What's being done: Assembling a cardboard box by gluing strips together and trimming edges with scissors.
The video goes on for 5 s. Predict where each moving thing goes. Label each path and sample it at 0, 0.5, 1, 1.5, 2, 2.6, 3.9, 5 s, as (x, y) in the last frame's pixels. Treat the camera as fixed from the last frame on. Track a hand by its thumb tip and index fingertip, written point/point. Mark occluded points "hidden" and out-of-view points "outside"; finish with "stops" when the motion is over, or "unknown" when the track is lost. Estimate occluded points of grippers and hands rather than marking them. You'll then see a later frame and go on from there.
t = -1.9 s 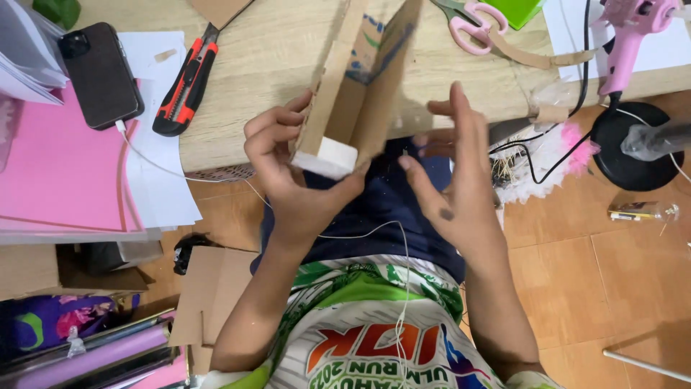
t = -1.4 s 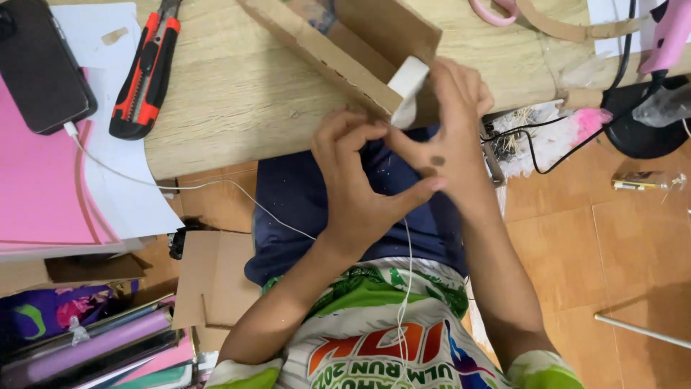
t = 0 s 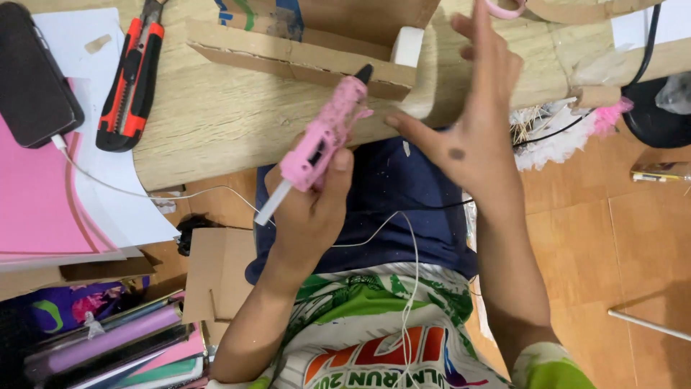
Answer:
brown cardboard box: (313, 38) (322, 42) (319, 40) (320, 40) (313, 23) (314, 32) (309, 1) (309, 1)
pink hot glue gun: (327, 132) (363, 139) (353, 143) (327, 131) (294, 120) (238, 99) (407, 105) outside
left hand: (347, 155)/(354, 150) (377, 152)/(361, 154) (367, 156)/(352, 154) (342, 144)/(329, 145) (309, 129)/(295, 138) (263, 114)/(256, 158) (393, 160)/(356, 93) (355, 181)/(364, 151)
right hand: (381, 113)/(485, 1) (396, 101)/(426, 37) (384, 98)/(427, 35) (372, 95)/(420, 33) (372, 97)/(420, 38) (375, 103)/(428, 52) (419, 158)/(411, 115) outside

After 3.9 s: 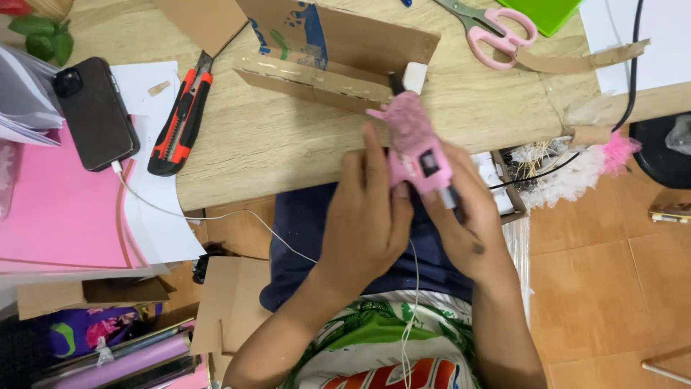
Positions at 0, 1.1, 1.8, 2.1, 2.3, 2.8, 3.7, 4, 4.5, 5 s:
brown cardboard box: (335, 59) (335, 59) (264, 143) (258, 182) (245, 193) (236, 191) (311, 140) (440, 156) (398, 219) (330, 237)
pink hot glue gun: (413, 140) (657, 58) stops
left hand: (402, 186)/(371, 130) (369, 203)/(377, 178) (350, 225)/(361, 189) (350, 272)/(342, 217) (345, 283)/(335, 229) (346, 279)/(334, 215) (354, 239)/(299, 183) (372, 278)/(359, 210) (329, 283)/(280, 205) (224, 268)/(224, 187)
right hand: (424, 185)/(417, 148) outside (356, 230)/(405, 145) (385, 325)/(427, 201) (375, 332)/(412, 230) (331, 313)/(394, 263) (399, 244)/(387, 210) (409, 232)/(420, 177) (423, 246)/(404, 175) (407, 291)/(394, 225)

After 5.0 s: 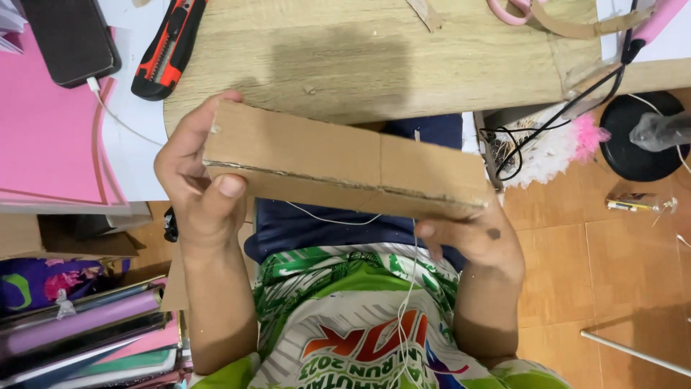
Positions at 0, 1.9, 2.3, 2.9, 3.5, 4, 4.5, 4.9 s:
brown cardboard box: (345, 162) (363, 40) (355, 14) (292, 67) (265, 74) (300, 100) outside outside
pink-handled scissors: (510, 9) (510, 9) (510, 9) (510, 9) (510, 9) (510, 9) outside outside
right hand: (413, 227)/(405, 163) (330, 127)/(367, 86) (341, 118)/(377, 60) (394, 145)/(377, 118) (408, 152)/(425, 136) (380, 172)/(382, 153) outside (431, 85)/outside

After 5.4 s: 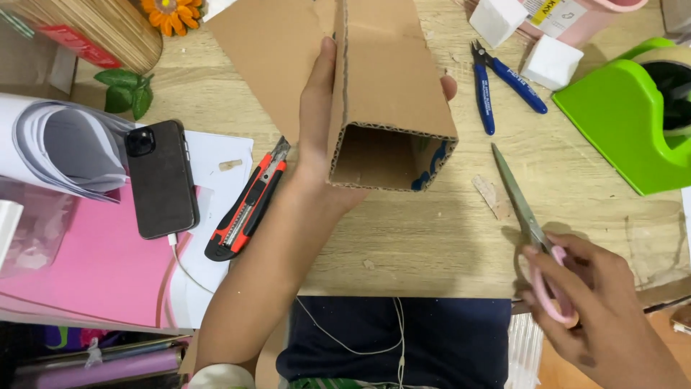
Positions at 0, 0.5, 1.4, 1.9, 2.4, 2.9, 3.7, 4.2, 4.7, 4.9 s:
brown cardboard box: (389, 86) (399, 89) (428, 111) (378, 114) (428, 122) (520, 142) (445, 128) (515, 132) (474, 133) (434, 167)
pink-handled scissors: (537, 238) (575, 311) (460, 229) (549, 305) (557, 207) (555, 201) stops
left hand: (329, 32)/(410, 44) (330, 27)/(422, 46) (345, 42)/(397, 46) (324, 40)/(375, 57) (360, 42)/(415, 15) (493, 126)/(494, 55) (472, 113)/(447, 62) (542, 197)/(498, 57) (432, 187)/(443, 114) (408, 204)/(426, 135)
right hand: (530, 305)/(533, 259) (652, 324)/(603, 324) (444, 251)/(465, 268) (598, 360)/(572, 329) (505, 256)/(553, 212) (625, 199)/(640, 105) (490, 194)/(494, 130) (559, 181)/(571, 120) (543, 206)/(581, 163) (686, 185)/outside

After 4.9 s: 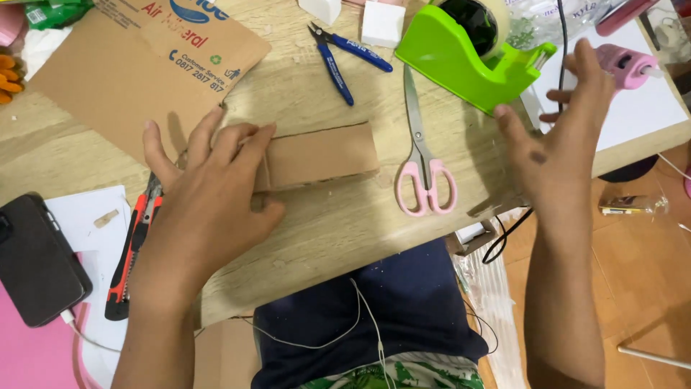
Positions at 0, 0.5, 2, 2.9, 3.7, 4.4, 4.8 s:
brown cardboard box: (283, 160) (262, 177) (271, 171) (444, 233) (441, 279) (446, 290) (444, 288)
strip of clear tape: hidden hidden (551, 153) (545, 219) (548, 265) (532, 263) (530, 260)
left hand: (277, 201)/(271, 132) (154, 228)/(199, 215) (348, 182)/(349, 120) (482, 225)/(536, 184) (477, 273)/(526, 235) (510, 268)/(539, 262) (489, 268)/(529, 257)
right hand: (494, 107)/(567, 44) (509, 80)/(500, 71) (570, 158)/(547, 168) (555, 246)/(551, 242) (566, 295)/(595, 244) (554, 297)/(579, 253) (551, 296)/(576, 256)

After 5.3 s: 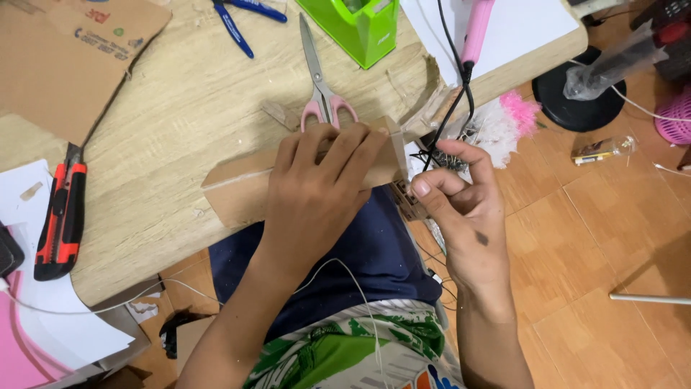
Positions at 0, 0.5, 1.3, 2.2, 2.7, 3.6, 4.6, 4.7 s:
brown cardboard box: (304, 173) (304, 172) (305, 169) (303, 168) (306, 166) (313, 168) (296, 161) (292, 157)
strip of clear tape: (401, 155) (400, 153) (400, 150) (396, 146) (398, 147) (401, 152) (386, 148) (377, 142)
left hand: (359, 164)/(379, 134) (364, 166)/(381, 133) (371, 152)/(378, 128) (360, 157)/(377, 131) (364, 159)/(378, 126) (377, 172)/(380, 121) (364, 177)/(358, 110) (356, 175)/(352, 100)
right hand: (419, 183)/(442, 147) (419, 186)/(440, 151) (417, 188)/(437, 158) (416, 193)/(439, 159) (416, 192)/(438, 164) (413, 180)/(433, 152) (402, 168)/(420, 102) (412, 144)/(416, 87)

